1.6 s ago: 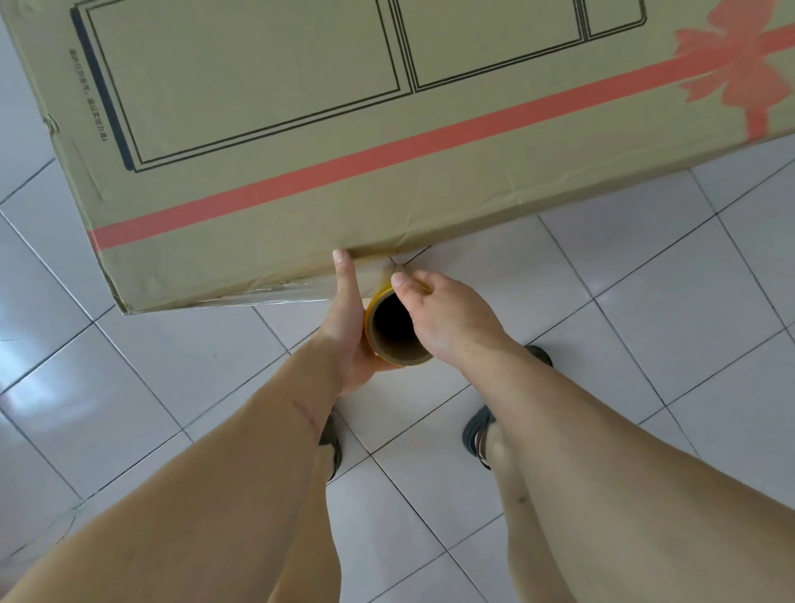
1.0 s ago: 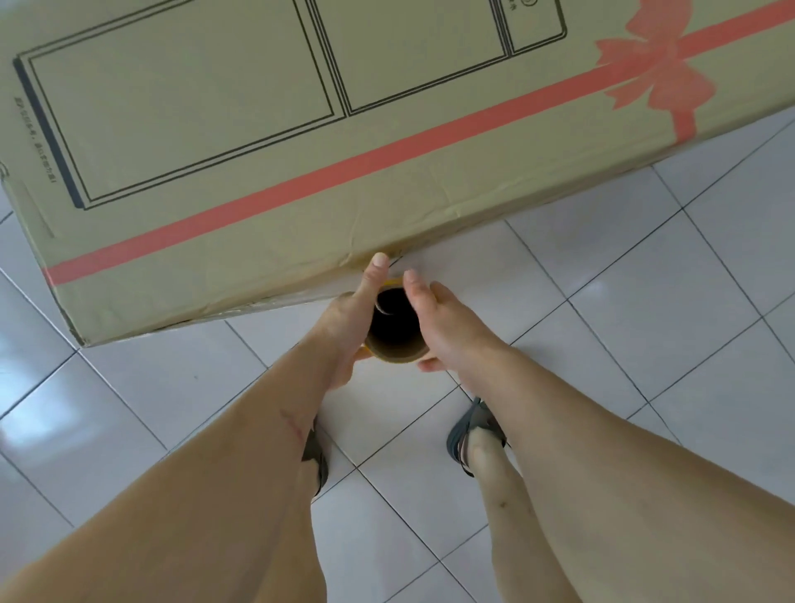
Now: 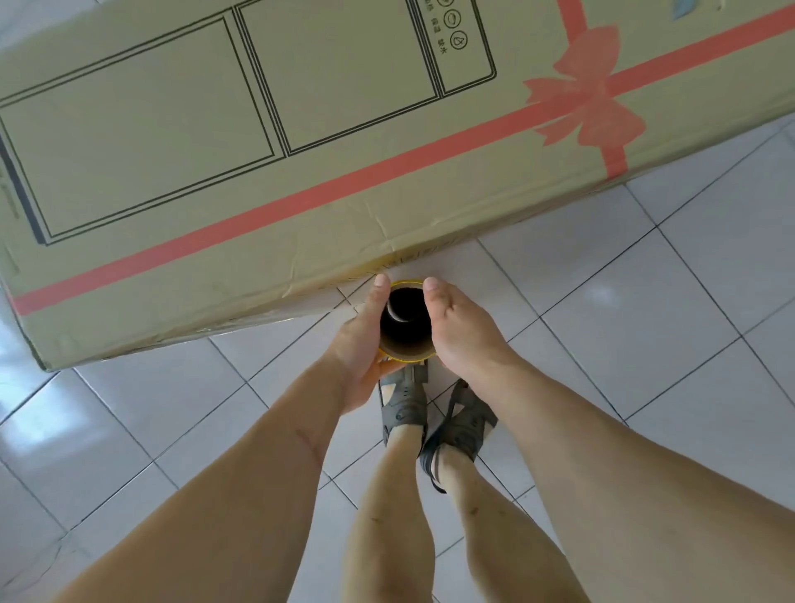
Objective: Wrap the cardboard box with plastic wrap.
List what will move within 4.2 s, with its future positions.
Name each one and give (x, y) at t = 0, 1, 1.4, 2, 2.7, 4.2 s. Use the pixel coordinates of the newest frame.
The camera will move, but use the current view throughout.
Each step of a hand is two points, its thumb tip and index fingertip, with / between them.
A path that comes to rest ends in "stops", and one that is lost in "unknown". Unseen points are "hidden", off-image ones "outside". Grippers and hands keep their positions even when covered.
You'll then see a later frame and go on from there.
yellow roll of plastic wrap: (406, 320) (447, 310) (472, 295) (515, 288) (571, 273) (661, 224)
left hand: (385, 275)/(410, 307) (426, 269)/(448, 294) (459, 244)/(472, 278) (508, 234)/(512, 271) (561, 216)/(569, 256) (674, 152)/(644, 216)
right hand: (432, 275)/(424, 277) (474, 265)/(455, 296) (496, 247)/(484, 276) (554, 243)/(521, 272) (620, 214)/(583, 232) (696, 166)/(665, 199)

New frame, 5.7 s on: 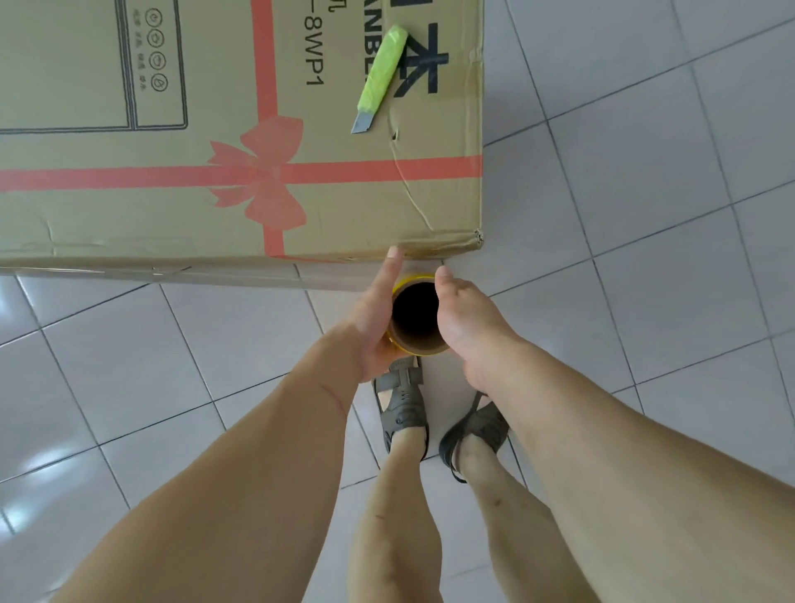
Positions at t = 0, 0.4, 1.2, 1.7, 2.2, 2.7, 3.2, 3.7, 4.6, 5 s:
yellow roll of plastic wrap: (419, 313) (435, 300) (505, 292) (525, 276) (550, 244) (547, 203) (541, 183) (526, 171) (526, 198) (530, 190)
left hand: (396, 247)/(432, 296) (417, 236)/(442, 283) (475, 234)/(484, 272) (488, 215)/(514, 256) (502, 198)/(522, 225) (476, 186)/(519, 193) (473, 196)/(504, 190) (474, 187)/(450, 250) (430, 253)/(434, 234) (424, 262)/(435, 241)
right hand: (450, 263)/(441, 280) (454, 253)/(447, 275) (508, 242)/(511, 252) (526, 220)/(522, 227) (518, 200)/(519, 198) (522, 166)/(515, 166) (510, 146)/(503, 154) (483, 150)/(494, 158) (498, 157)/(501, 154) (506, 148)/(506, 149)

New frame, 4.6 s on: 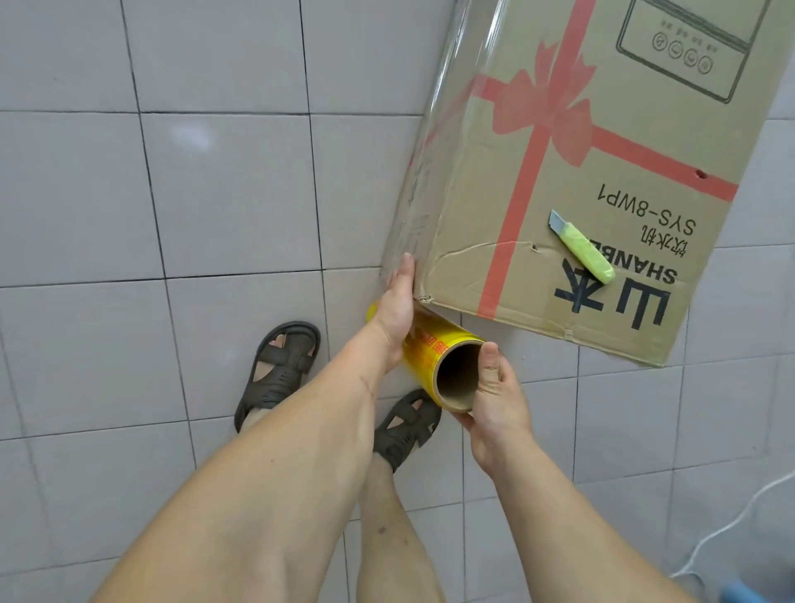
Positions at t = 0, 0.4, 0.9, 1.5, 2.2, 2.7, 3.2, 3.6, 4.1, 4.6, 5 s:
yellow roll of plastic wrap: (435, 353) (439, 358) (447, 369) (478, 372) (510, 375) (534, 383) (557, 390) (567, 393) (581, 407) (611, 418) (630, 417)
left hand: (407, 253)/(413, 269) (402, 243)/(408, 267) (408, 259)/(439, 280) (523, 295)/(490, 334) (543, 312)/(513, 345) (572, 307)/(531, 360) (563, 323)/(556, 379) (594, 330)/(552, 370) (618, 337)/(571, 385) (627, 347)/(609, 403) (653, 350)/(627, 398)
right hand: (486, 334)/(476, 342) (489, 343)/(478, 347) (494, 352)/(477, 351) (494, 337)/(491, 332) (560, 348)/(524, 349) (590, 360)/(538, 361) (624, 372)/(565, 367) (623, 374)/(587, 369) (632, 383)/(600, 377) (652, 390)/(623, 380) (666, 390)/(641, 378)

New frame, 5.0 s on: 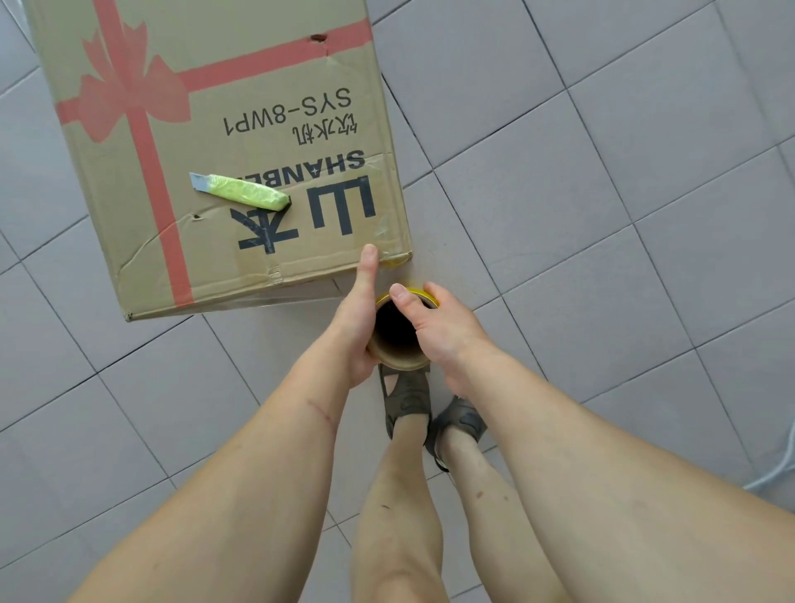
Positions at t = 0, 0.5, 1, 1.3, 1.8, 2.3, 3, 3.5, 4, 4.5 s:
yellow roll of plastic wrap: (401, 327) (418, 317) (446, 299) (463, 290) (479, 266) (483, 230) (459, 184) (457, 192) (450, 202) (449, 193)
left hand: (375, 246)/(412, 306) (371, 239)/(436, 299) (375, 233)/(438, 274) (384, 239)/(468, 266) (395, 221)/(456, 244) (377, 228)/(426, 229) (375, 236)/(391, 240) (372, 254)/(397, 254) (354, 292)/(362, 250) (365, 271)/(367, 244)
right hand: (394, 283)/(423, 276) (423, 277)/(447, 275) (427, 267)/(455, 252) (450, 253)/(465, 245) (454, 217)/(462, 226) (451, 192)/(453, 188) (414, 155)/(418, 162) (420, 160)/(425, 165) (414, 167)/(418, 172) (412, 159)/(414, 167)

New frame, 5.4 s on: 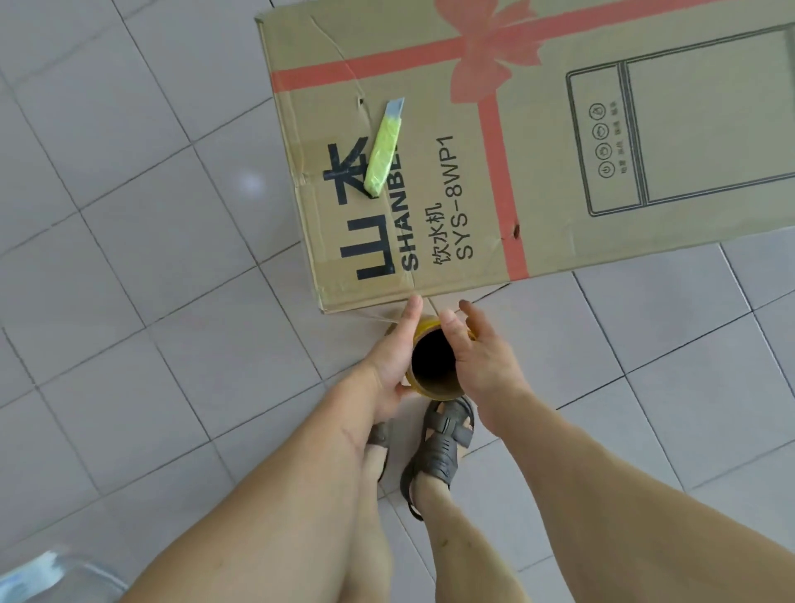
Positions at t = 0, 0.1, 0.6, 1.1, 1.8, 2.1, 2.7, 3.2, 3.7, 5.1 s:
yellow roll of plastic wrap: (436, 356) (444, 354) (457, 342) (463, 347) (517, 337) (542, 328) (592, 315) (651, 319) (689, 307) (770, 291)
left hand: (419, 289)/(448, 329) (429, 288)/(448, 329) (462, 267)/(465, 319) (456, 276)/(479, 329) (515, 271)/(526, 325) (550, 259)/(541, 312) (585, 243)/(589, 301) (646, 243)/(646, 302) (678, 236)/(694, 295) (760, 223)/(752, 278)
right hand: (447, 307)/(458, 301) (455, 307)/(458, 309) (491, 307)/(462, 321) (493, 308)/(494, 318) (557, 286)/(530, 303) (582, 275)/(552, 292) (641, 274)/(606, 283) (704, 274)/(662, 277) (745, 264)/(698, 270) outside/(786, 252)

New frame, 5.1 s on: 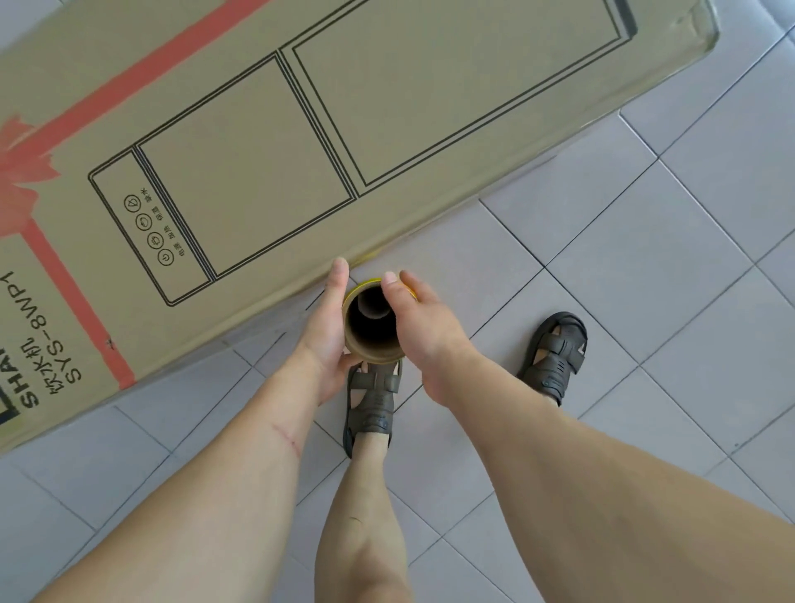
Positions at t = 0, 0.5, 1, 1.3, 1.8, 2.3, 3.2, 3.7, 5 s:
yellow roll of plastic wrap: (375, 320) (409, 302) (426, 283) (453, 271) (499, 250) (524, 247) (551, 220) (590, 196) (676, 145)
left hand: (338, 258)/(389, 297) (375, 232)/(413, 276) (388, 207)/(425, 259) (407, 194)/(462, 254) (462, 187)/(493, 228) (475, 171)/(524, 229) (505, 131)/(550, 205) (549, 120)/(584, 186) (622, 62)/(653, 136)
right hand: (386, 271)/(399, 268) (414, 245)/(427, 246) (447, 221)/(452, 231) (476, 212)/(475, 224) (519, 189)/(511, 201) (543, 177)/(532, 194) (582, 146)/(559, 173) (630, 124)/(608, 156) (714, 56)/(677, 86)

